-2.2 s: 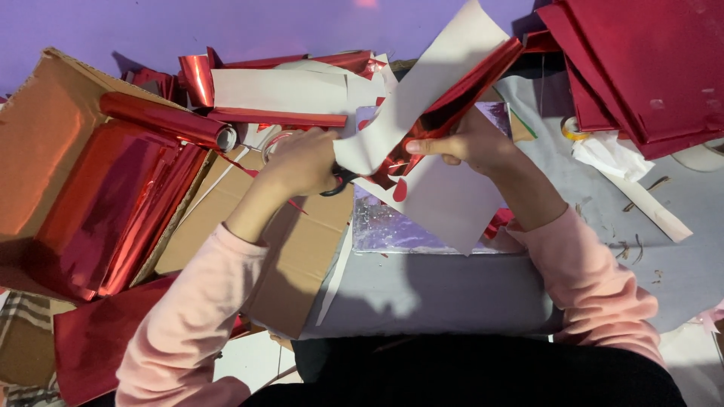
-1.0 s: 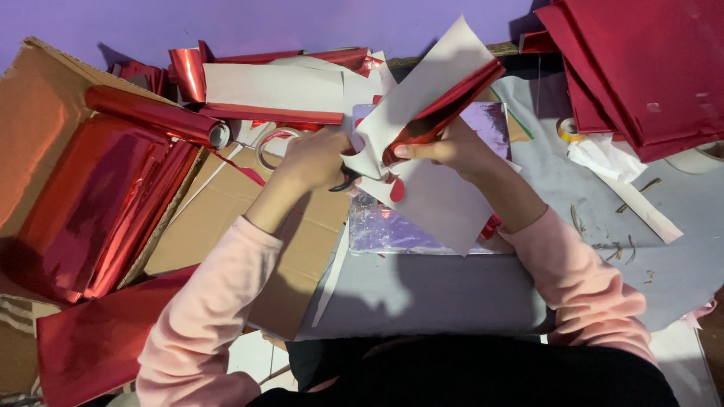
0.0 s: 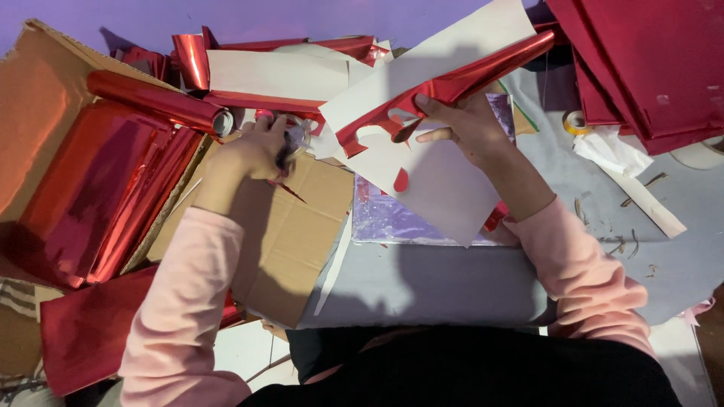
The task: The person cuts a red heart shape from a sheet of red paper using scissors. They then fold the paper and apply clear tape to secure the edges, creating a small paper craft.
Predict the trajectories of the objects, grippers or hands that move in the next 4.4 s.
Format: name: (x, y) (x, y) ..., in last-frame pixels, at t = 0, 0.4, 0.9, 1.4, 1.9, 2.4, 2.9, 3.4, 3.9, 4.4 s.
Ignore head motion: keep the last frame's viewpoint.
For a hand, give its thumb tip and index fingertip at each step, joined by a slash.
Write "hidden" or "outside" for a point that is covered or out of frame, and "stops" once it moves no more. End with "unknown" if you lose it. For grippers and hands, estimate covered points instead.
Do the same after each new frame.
scissors with black and pink handles: (293, 142) (315, 153) stops
curled red foil sheet with cut-outs: (436, 81) (426, 86) (409, 67) (247, 109) (252, 104) (252, 104) (252, 104) (252, 104) (275, 96) (236, 102)
flat red sheet with white back: (439, 181) (439, 181) (439, 181) (439, 181) (442, 147) (427, 155) (346, 86) (121, 78) (138, 91) (138, 91)
roll of clear tape: (283, 137) (283, 137) (283, 137) (283, 137) (283, 137) (283, 137) (283, 137) (283, 137) (283, 137) (195, 57)
small red foil heart: (400, 181) (400, 181) (400, 181) (400, 181) (400, 181) (398, 181) (480, 108) (444, 136) (468, 127) (463, 125)
small white-backed heart cutout: hidden hidden hidden hidden hidden hidden hidden (452, 131) (444, 127) (447, 115)
teardrop-shaped red foil scrap: hidden (426, 147) (414, 135) (403, 125) (401, 134) (252, 95) hidden hidden hidden hidden
left hand: (285, 181)/(280, 118) (343, 59)/(329, 50) (407, 84)/(405, 74) (292, 102)/(280, 50) (406, 144)/(406, 139) (316, 114)/(293, 74) (309, 81)/(276, 48) (253, 135)/(189, 92) (282, 156)/(281, 149) (218, 74)/(209, 78)
right hand: (417, 94)/(429, 93) (413, 114)/(416, 108) (426, 112)/(426, 103) (460, 90)/(447, 90) (455, 150)/(479, 118) (398, 185)/(395, 184) (494, 111)/(488, 106) (449, 139)/(454, 134) (441, 150)/(453, 107) (463, 135)/(460, 106)

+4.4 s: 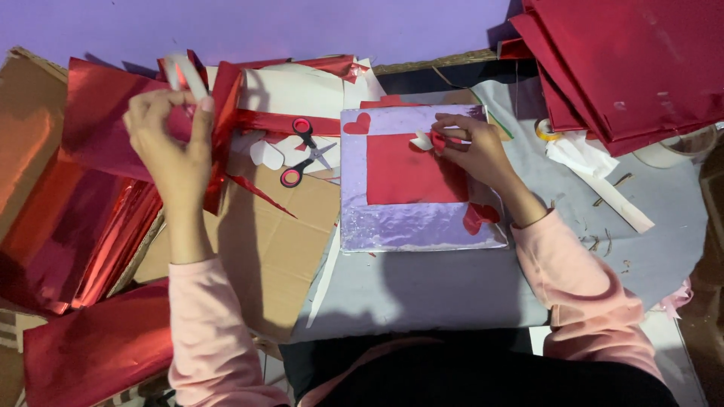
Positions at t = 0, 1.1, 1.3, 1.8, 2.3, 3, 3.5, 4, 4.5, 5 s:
curled red foil sheet with cut-outs: (224, 124) (249, 150) stops
roll of clear tape: (188, 81) (438, 88) (431, 91) (425, 69) (450, 108) (459, 77) (424, 87) (446, 103) (448, 106) (440, 110)
small red foil heart: (439, 141) (446, 199) stops
left hand: (207, 99)/(198, 103) (398, 84)/(407, 29) (403, 66)/(405, 48) (390, 55)/(394, 34) (421, 86)/(428, 71) (430, 92)/(447, 65) (404, 67)/(415, 51) (415, 79)/(434, 77) (417, 84)/(434, 82) (410, 82)/(432, 84)
right hand: (440, 152)/(435, 125) (468, 84)/(477, 50) (444, 99)/(466, 62) (464, 98)/(479, 40) (441, 158)/(442, 54) (468, 103)/(484, 70) (451, 100)/(460, 61) (464, 124)/(488, 122) (468, 140)/(479, 136) (471, 144)/(479, 144)

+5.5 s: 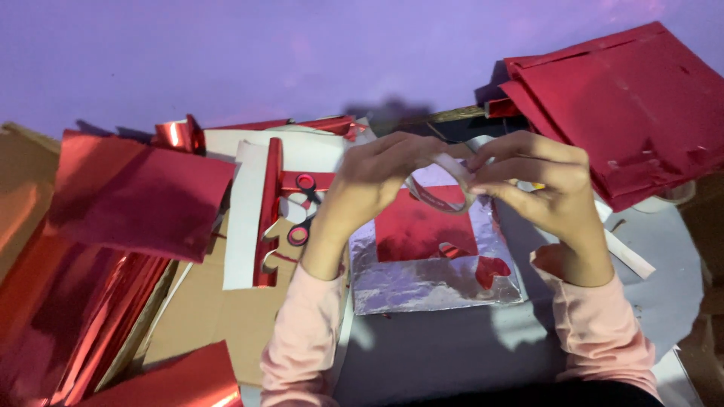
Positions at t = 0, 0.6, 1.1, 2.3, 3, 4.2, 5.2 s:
roll of clear tape: (439, 182) (429, 182) (426, 181) (424, 180) (427, 179) (441, 200) (425, 192)
left hand: (414, 166)/(436, 147) (420, 156)/(434, 138) (412, 141)/(435, 130) (412, 140)/(437, 133) (419, 142)/(439, 131) (445, 173)/(448, 164) (435, 159)/(434, 155)
right hand: (473, 195)/(477, 181) (472, 175)/(473, 174) (467, 169)/(472, 132) (466, 163)/(464, 175) (463, 164)/(468, 158) (456, 168)/(454, 159) (436, 188)/(451, 181)

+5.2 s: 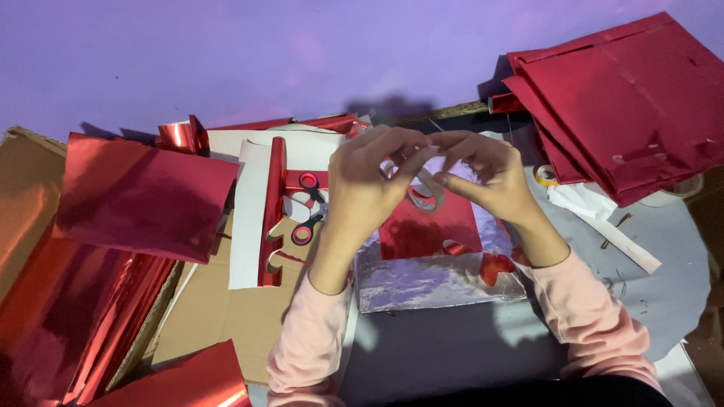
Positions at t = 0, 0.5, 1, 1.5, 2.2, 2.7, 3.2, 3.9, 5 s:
scissors with black and pink handles: (318, 210) (318, 210) (321, 210) (316, 206) (418, 187) (431, 181) (450, 204) (426, 195) (413, 220)
roll of clear tape: (420, 184) (438, 189) (452, 184) (462, 196) (461, 203) (460, 191) (453, 205) (482, 230) (460, 244)
left hand: (428, 150)/(427, 147) (337, 164)/(333, 144) (298, 239)/(313, 192) (296, 215)/(300, 200) (360, 209)/(382, 155) (365, 193)/(391, 143) (463, 203)/(447, 199) (357, 212)/(378, 163) (349, 231)/(357, 209)
right hand: (432, 180)/(447, 173) (438, 174)/(445, 158) (460, 172)/(464, 141) (467, 170)/(473, 135) (460, 179)/(464, 143) (464, 184)/(471, 133) (468, 178)/(481, 116) (473, 197)/(484, 120) (448, 222)/(442, 148)

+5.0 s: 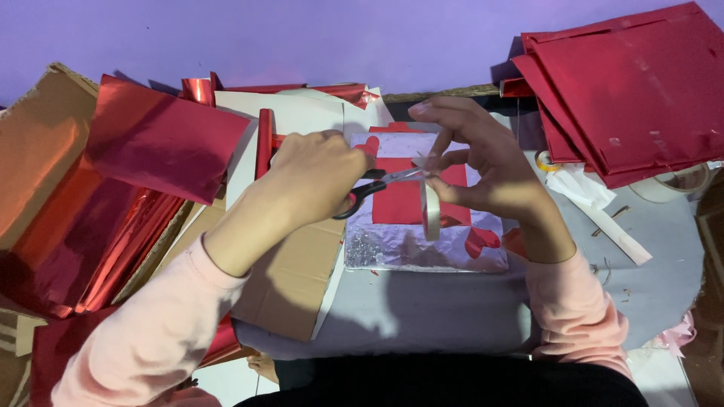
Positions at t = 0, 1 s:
scissors with black and pink handles: (385, 179) (386, 155)
roll of clear tape: (431, 208) (377, 227)
left hand: (338, 193)/(348, 174) (342, 181)/(346, 154)
right hand: (425, 189)/(420, 115) (414, 175)/(407, 138)

